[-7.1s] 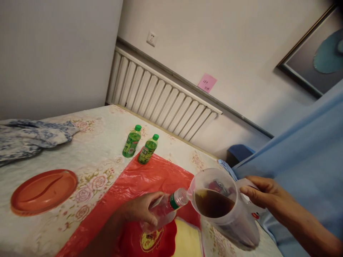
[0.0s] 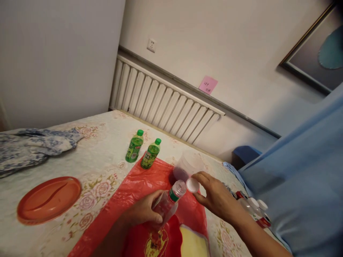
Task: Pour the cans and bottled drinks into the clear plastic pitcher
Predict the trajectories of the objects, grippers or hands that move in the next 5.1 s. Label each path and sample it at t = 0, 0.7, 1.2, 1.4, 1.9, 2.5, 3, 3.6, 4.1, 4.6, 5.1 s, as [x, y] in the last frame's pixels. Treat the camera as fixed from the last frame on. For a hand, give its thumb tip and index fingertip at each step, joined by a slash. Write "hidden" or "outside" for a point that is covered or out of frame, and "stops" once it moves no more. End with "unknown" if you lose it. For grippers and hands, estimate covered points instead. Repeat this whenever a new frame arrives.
clear bottle with green neck band: [166, 206] [168, 206] [168, 206] [168, 207] [168, 207] [168, 207] [168, 207] [168, 204] [176, 206] [221, 200] [235, 204]
white bottle cap: [193, 186] [186, 188] [184, 189] [184, 188] [186, 189] [186, 189] [184, 189] [183, 185] [189, 188] [245, 187] [253, 195]
right hand: [196, 190]/[190, 183] [184, 194]/[178, 187] [183, 194]/[175, 186] [181, 193]/[178, 190] [188, 193]/[178, 188] [186, 192]/[177, 187] [182, 192]/[178, 185] [171, 212]/[173, 198] [172, 218]/[175, 199] [224, 203]/[224, 196] [236, 202]/[242, 205]

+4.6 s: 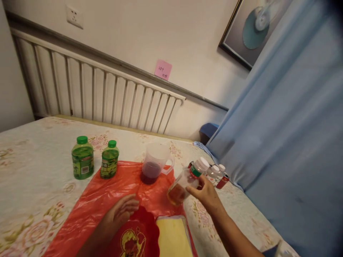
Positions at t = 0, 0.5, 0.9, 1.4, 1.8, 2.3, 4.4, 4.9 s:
clear bottle with green neck band: [185, 184] [201, 179] [199, 179] [199, 178] [198, 178] [198, 179] [200, 177] [200, 177]
white bottle cap: [203, 164] [213, 166] [210, 166] [209, 167] [208, 166] [208, 166] [206, 163] [206, 163]
right hand: [187, 187]/[188, 179] [202, 177]/[206, 177] [200, 177]/[204, 178] [199, 178]/[203, 176] [199, 179]/[204, 177] [198, 178]/[203, 181] [209, 222]/[203, 216] [215, 216]/[208, 213]

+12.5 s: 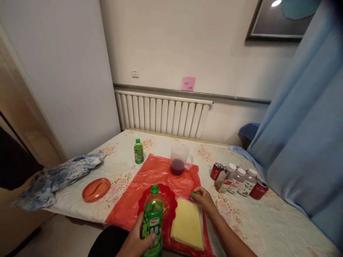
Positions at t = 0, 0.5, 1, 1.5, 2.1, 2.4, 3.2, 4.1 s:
clear plastic pitcher: [179, 159] [179, 159] [179, 159] [176, 157] [178, 164] [183, 177] [185, 183] hidden
green tea bottle: [153, 221] [152, 193] [158, 188] [155, 188] [157, 189] [157, 191] [158, 194] [157, 194]
green bottle cap: [193, 194] [185, 188] stops
left hand: [156, 231]/[154, 209] [155, 198]/[152, 183] [157, 195]/[160, 178] [153, 195]/[159, 179] [153, 198]/[160, 181] [153, 200]/[161, 182] [153, 203]/[162, 183] [152, 204]/[162, 186]
right hand: [192, 194]/[195, 193] [186, 191]/[187, 191] [191, 162]/[193, 161] [185, 150]/[185, 153] [187, 149]/[193, 153] [192, 157]/[200, 165] [193, 166]/[201, 172] unknown

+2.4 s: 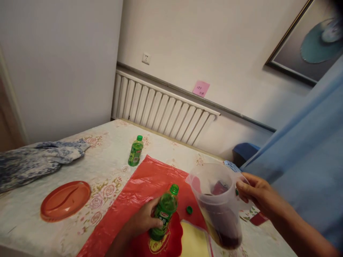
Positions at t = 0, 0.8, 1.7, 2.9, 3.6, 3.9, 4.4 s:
clear plastic pitcher: [217, 205] [220, 215] hidden [219, 213] [219, 212] stops
left hand: [159, 226]/[169, 199] [159, 232]/[171, 202] [159, 235]/[172, 205] stops
right hand: [234, 180]/[239, 190] [236, 193]/[240, 201] unknown

